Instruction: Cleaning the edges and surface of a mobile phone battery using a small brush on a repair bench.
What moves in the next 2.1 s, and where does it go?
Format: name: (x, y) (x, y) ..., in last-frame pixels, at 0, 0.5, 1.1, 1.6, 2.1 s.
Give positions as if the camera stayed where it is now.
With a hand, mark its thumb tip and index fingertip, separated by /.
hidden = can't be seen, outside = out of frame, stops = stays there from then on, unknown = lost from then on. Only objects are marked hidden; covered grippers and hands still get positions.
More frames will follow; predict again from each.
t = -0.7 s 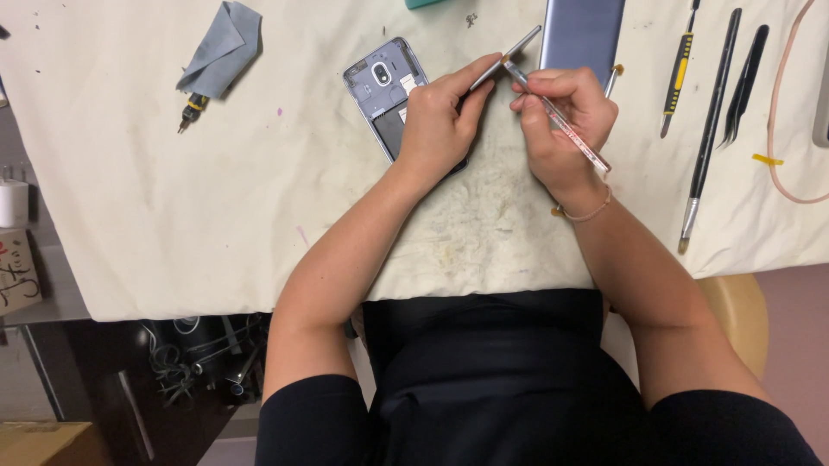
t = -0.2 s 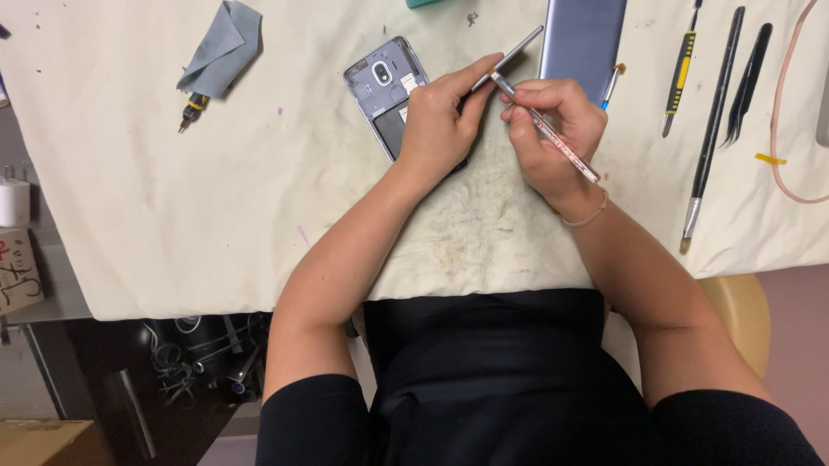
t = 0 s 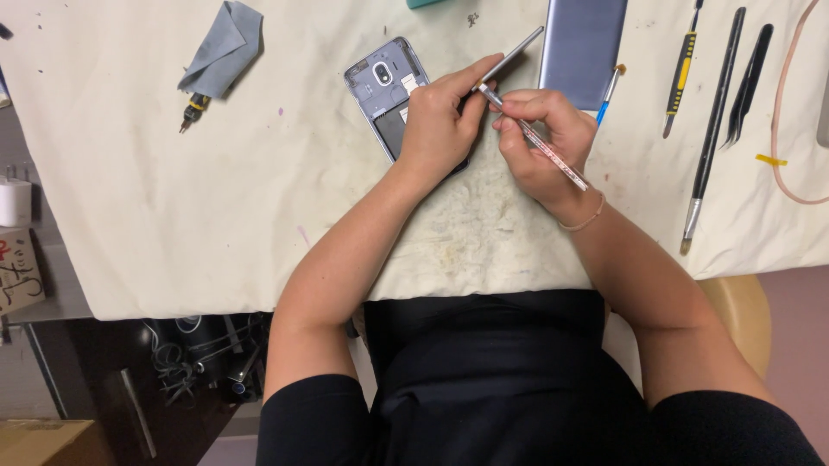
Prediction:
small brush with clear pink glitter handle: (532, 136) (533, 137) (555, 115) (585, 90) (585, 89)
right hand: (505, 115)/(509, 112) (504, 115)/(508, 111) (531, 91)/(535, 87) (562, 64)/(567, 62) (564, 64)/(566, 64)

